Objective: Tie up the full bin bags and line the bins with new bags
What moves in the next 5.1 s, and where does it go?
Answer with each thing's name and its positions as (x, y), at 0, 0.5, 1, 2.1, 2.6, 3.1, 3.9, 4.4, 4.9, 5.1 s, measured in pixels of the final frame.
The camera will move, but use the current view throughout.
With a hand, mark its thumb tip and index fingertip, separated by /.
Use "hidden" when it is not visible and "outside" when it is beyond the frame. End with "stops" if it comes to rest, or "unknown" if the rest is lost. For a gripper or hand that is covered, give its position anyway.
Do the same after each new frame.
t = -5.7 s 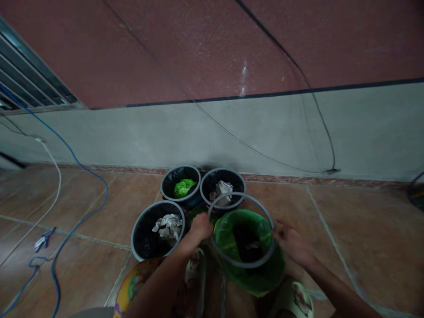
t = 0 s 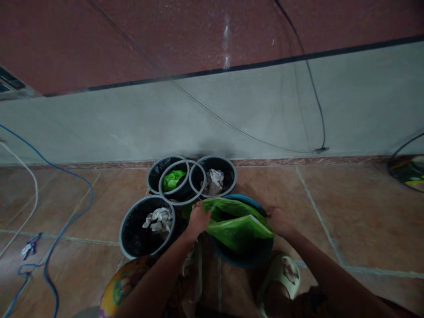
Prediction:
green drawstring bag with rubbish: (238, 225) (235, 226) (234, 225) (234, 233) (238, 230) (239, 229) (235, 227) (231, 225) (230, 227) (236, 227)
left hand: (208, 211)/(207, 203) (212, 209)/(212, 207) (203, 205)/(205, 206) (211, 216)/(213, 212) (203, 211)/(209, 212) (219, 210)/(220, 208) (214, 200)/(214, 203) (217, 197)/(215, 200) (223, 202)/(220, 205) (217, 197)/(215, 200)
right hand: (265, 217)/(263, 216) (262, 235)/(262, 237) (255, 218)/(255, 215) (251, 226)/(245, 222) (264, 204)/(260, 204) (262, 200)/(261, 198) (265, 256)/(255, 255) (252, 228)/(249, 233) (251, 224)/(250, 228) (265, 219)/(263, 217)

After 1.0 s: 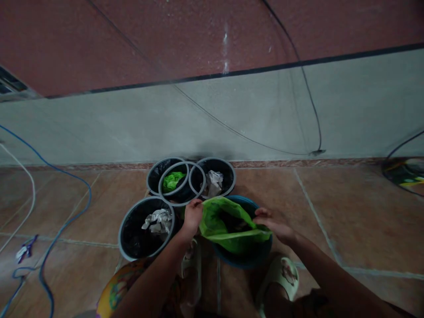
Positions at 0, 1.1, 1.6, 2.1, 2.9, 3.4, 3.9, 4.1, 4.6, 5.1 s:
green drawstring bag with rubbish: (233, 226) (233, 234) (237, 231) (238, 230) (234, 228) (230, 225) (229, 227) (235, 227) (242, 225) (244, 232)
left hand: (203, 206)/(205, 207) (210, 217)/(212, 213) (202, 212)/(208, 213) (218, 211)/(219, 209) (214, 201)/(214, 203) (217, 198)/(215, 200) (223, 203)/(220, 205) (217, 197)/(215, 201) (194, 184)/(192, 190) (223, 203)/(221, 207)
right hand: (254, 219)/(254, 216) (250, 227)/(244, 223) (262, 205)/(259, 205) (261, 201)/(260, 199) (264, 257)/(254, 256) (250, 229)/(248, 233) (250, 224)/(249, 229) (263, 219)/(262, 217) (317, 191)/(320, 190) (257, 210)/(255, 200)

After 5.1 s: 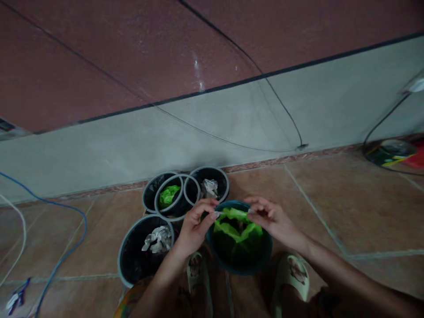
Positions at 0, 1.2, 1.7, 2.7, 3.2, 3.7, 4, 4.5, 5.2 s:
green drawstring bag with rubbish: (238, 235) (242, 239) (246, 243) (242, 238) (240, 241) (238, 237) (238, 236) (235, 235) (238, 237)
left hand: (215, 210)/(214, 214) (237, 215)/(240, 225) (249, 231)/(252, 237) (231, 225)/(240, 223) (231, 221)/(237, 221) (231, 216)/(234, 216) (226, 210)/(229, 214) (218, 205)/(221, 214) (237, 217)/(234, 220)
right hand: (248, 212)/(245, 202) (242, 193)/(240, 199) (232, 216)/(222, 212) (239, 213)/(233, 216) (236, 225)/(229, 224) (238, 207)/(236, 209) (243, 207)/(239, 209) (247, 211)/(247, 219) (232, 203)/(232, 215)

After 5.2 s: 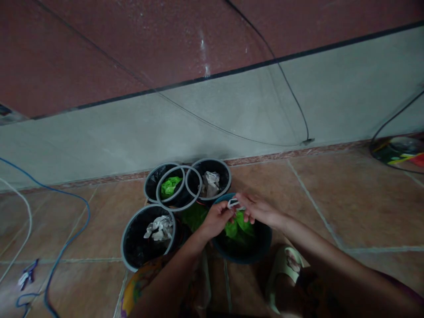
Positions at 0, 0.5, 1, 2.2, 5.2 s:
green drawstring bag with rubbish: (240, 231) (238, 230) (239, 232) (239, 228) (224, 177)
left hand: (239, 210)/(236, 214) (234, 212)/(229, 210) (230, 215)/(234, 215) (223, 215)/(227, 217) (203, 225)/(205, 221)
right hand: (235, 196)/(234, 208) (236, 215)/(237, 218) (238, 211)/(230, 212) (245, 207)/(244, 211) (198, 229)/(195, 230)

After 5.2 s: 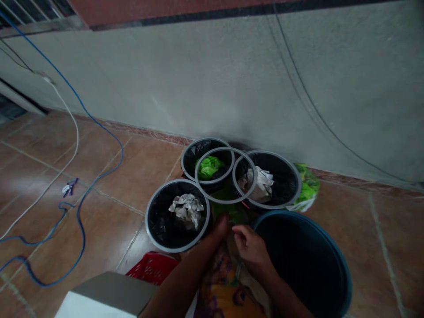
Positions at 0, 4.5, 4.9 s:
left hand: (234, 225)/(238, 221) (248, 248)/(239, 220) (282, 251)/(283, 243)
right hand: (238, 235)/(231, 231) (363, 290)/(349, 266) (316, 265)/(304, 260)

